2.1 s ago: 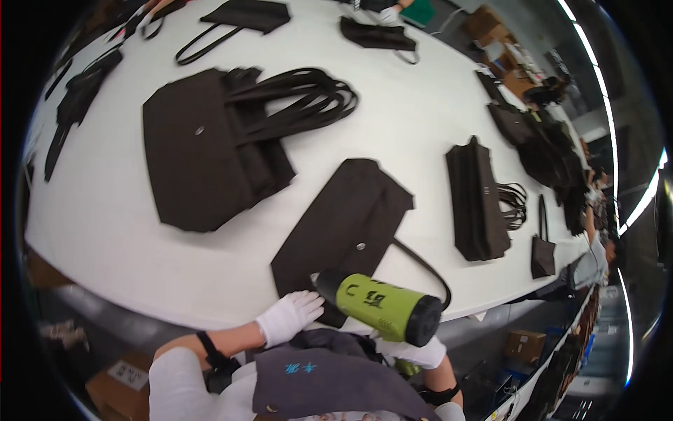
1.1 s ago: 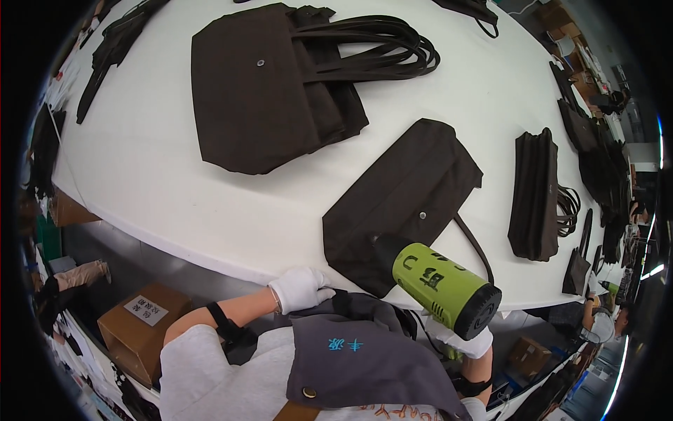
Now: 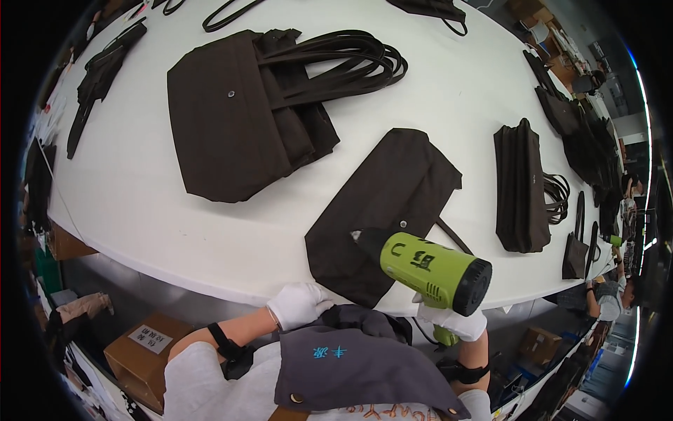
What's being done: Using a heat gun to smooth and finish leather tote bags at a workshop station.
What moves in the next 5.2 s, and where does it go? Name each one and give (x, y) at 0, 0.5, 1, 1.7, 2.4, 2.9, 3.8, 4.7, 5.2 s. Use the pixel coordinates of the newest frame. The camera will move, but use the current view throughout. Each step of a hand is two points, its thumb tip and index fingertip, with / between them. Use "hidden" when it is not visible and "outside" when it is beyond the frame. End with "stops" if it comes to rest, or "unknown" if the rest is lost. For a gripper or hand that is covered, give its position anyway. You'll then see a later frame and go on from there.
green heat gun: (427, 268) (439, 211) (434, 255) (448, 308) (487, 197) (456, 303) (461, 292) (524, 231) (459, 291)
dark brown tote bag: (383, 213) (381, 214) (388, 206) (372, 196) (376, 197) (378, 198) (377, 197) (387, 197) (377, 198)
left hand: (329, 304)/(325, 301) (344, 307)/(347, 297) (365, 308)/(376, 293) (334, 229)/(339, 201) (324, 201)/(325, 185) (330, 193)/(327, 184) (361, 208)/(361, 206) (387, 212)/(388, 220) (356, 192)/(374, 206)
right hand: (428, 310)/(427, 287) (431, 260)/(433, 236) (434, 304)/(435, 280) (427, 342)/(432, 327) (456, 234)/(460, 215) (443, 341)/(451, 319) (455, 328)/(462, 308) (503, 260)/(506, 247) (456, 328)/(455, 306)

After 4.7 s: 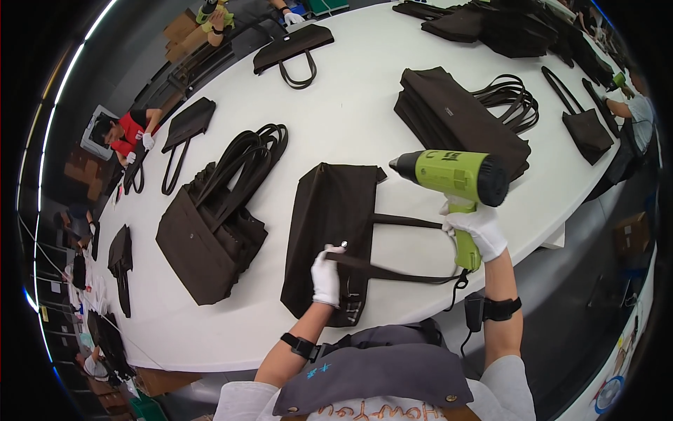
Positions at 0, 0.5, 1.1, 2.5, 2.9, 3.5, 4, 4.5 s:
green heat gun: (452, 175) (414, 283) (405, 308) (406, 294) (419, 296) (402, 306) (424, 300) (415, 288)
left hand: (332, 249)/(341, 254) (304, 249)/(328, 250) (321, 267)/(333, 283) (339, 277)/(332, 290) (340, 288)/(338, 296) (343, 294)/(340, 297) (316, 275)/(333, 284) (307, 275)/(307, 265)
right hand: (448, 221)/(446, 205) (430, 321)/(423, 298) (421, 347)/(414, 321) (416, 335)/(411, 320) (424, 335)/(418, 319) (416, 342)/(410, 322) (429, 341)/(423, 322) (419, 328)/(414, 304)

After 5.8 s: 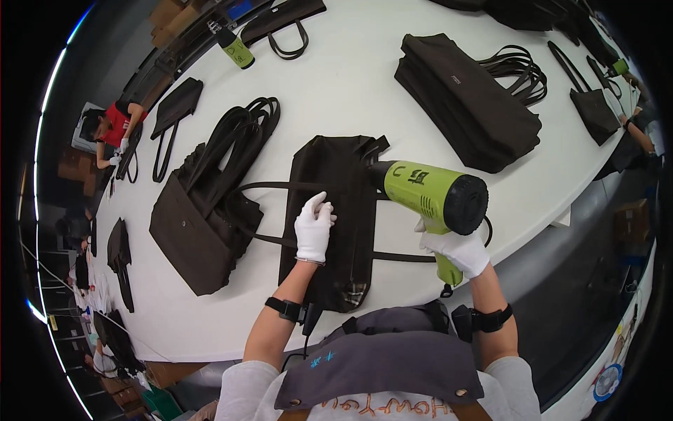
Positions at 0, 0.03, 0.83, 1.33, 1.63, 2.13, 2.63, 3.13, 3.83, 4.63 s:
green heat gun: (426, 192) (427, 191) (419, 182) (425, 201) (432, 204) (425, 226) (428, 219) (433, 224) (426, 246) (431, 236)
left hand: (329, 203)/(326, 193) (329, 205)/(322, 189) (332, 177)/(328, 164) (288, 212)/(276, 202) (281, 209)/(276, 203) (278, 210)/(273, 203) (278, 212)/(280, 206) (284, 213)/(281, 208) (283, 213)/(281, 208) (283, 220)/(281, 216)
right hand: (424, 244)/(421, 225) (425, 240)/(422, 221) (422, 230)/(418, 216) (430, 248)/(427, 235) (435, 251)/(432, 238) (434, 272)/(429, 257) (432, 268)/(428, 252) (435, 274)/(434, 251) (438, 288)/(433, 263) (442, 282)/(436, 257)

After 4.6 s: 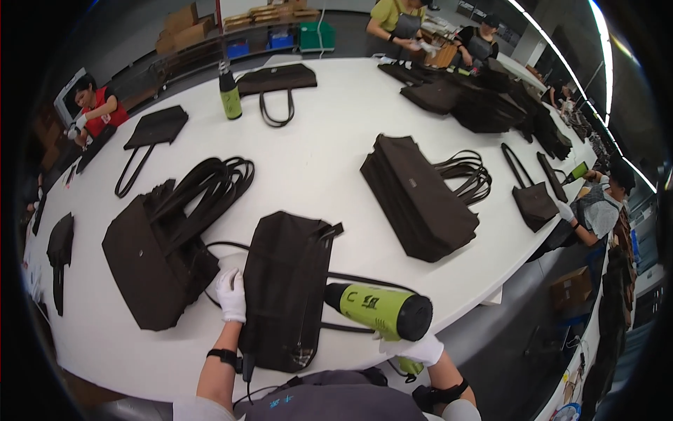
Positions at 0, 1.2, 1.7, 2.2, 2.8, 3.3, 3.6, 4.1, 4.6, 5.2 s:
green heat gun: (377, 308) (362, 345) (376, 358) (383, 292) (353, 330) (418, 297) (467, 297) (478, 305) (496, 297) (440, 318)
dark brown tote bag: (287, 289) (288, 288) (285, 288) (284, 288) (286, 285) (284, 284) (281, 283) (283, 282) (318, 167) (277, 279)
left hand: (237, 276)/(236, 271) (239, 271)/(237, 266) (239, 270)/(238, 265) (239, 271)/(238, 267) (250, 291)/(247, 282) (304, 303)/(298, 274) (346, 318)/(346, 314) (272, 240)/(242, 222) (262, 204)/(270, 184) (240, 335)/(241, 324)
right hand: (386, 345)/(380, 326) (392, 382)/(376, 348) (396, 392)/(387, 360) (387, 329)/(384, 315) (375, 368)/(366, 339) (405, 337)/(405, 317) (442, 330)/(449, 312) (450, 337)/(461, 314) (465, 334)/(477, 305) (423, 362)/(427, 329)

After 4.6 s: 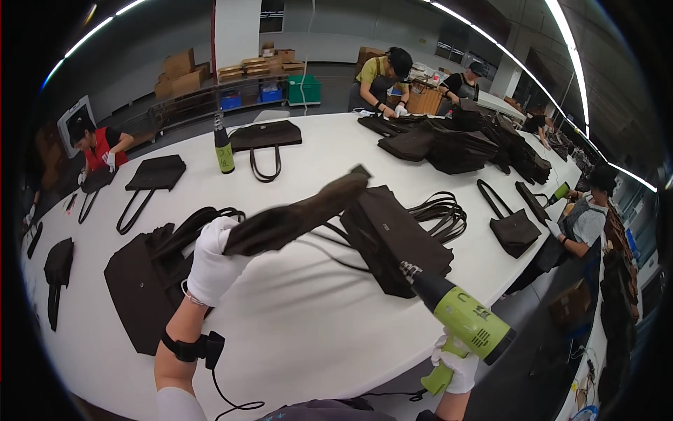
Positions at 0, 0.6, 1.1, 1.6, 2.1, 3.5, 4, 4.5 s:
green heat gun: (467, 318) (415, 343) (330, 361) (340, 367) (326, 368) (368, 377) (385, 355) (390, 351)
dark brown tote bag: (297, 218) (266, 319) (264, 317) stops
left hand: (249, 246)/(256, 229) (232, 369)/(233, 359) (251, 347)/(236, 336) (274, 369)/(237, 336) (264, 353)/(253, 346) (294, 369)/(282, 354) (302, 362)/(299, 334) (317, 353)/(312, 330)
right hand: (440, 355)/(450, 328) (403, 385)/(404, 355) (349, 393)/(334, 370) (360, 399)/(344, 374) (347, 398)/(333, 374) (385, 406)/(368, 385) (391, 394)/(380, 372) (391, 390)/(386, 367)

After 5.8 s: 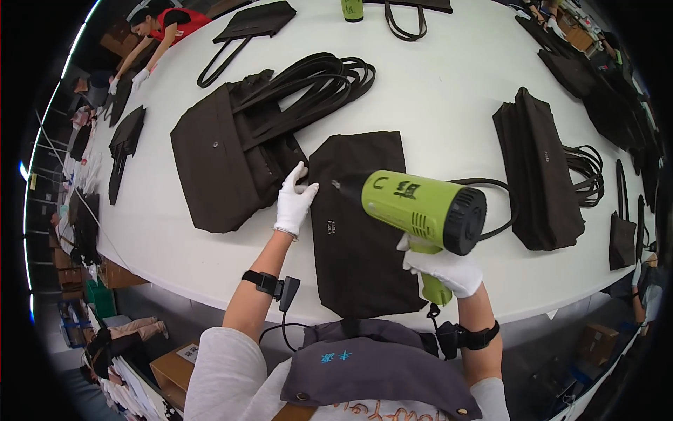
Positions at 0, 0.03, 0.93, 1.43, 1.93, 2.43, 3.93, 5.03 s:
green heat gun: (413, 206) (409, 202) (456, 284) (504, 285) (481, 258) (522, 210) (433, 304) (466, 203)
dark brown tote bag: (365, 226) (365, 226) (359, 224) (366, 229) (358, 236) (342, 236) (347, 241) (339, 243)
left hand: (316, 184)/(302, 163) (316, 186)/(302, 165) (368, 310)/(369, 284) (419, 260)/(421, 237) (381, 282)/(380, 274) (292, 248)/(317, 253) (332, 250)/(331, 236) (375, 265)/(373, 235)
right hand: (413, 255)/(409, 235) (406, 254)/(401, 234) (461, 310)/(453, 287) (473, 326)/(490, 292) (462, 307)/(468, 281) (495, 256)/(501, 230) (435, 349)/(434, 322) (451, 248)/(453, 229)

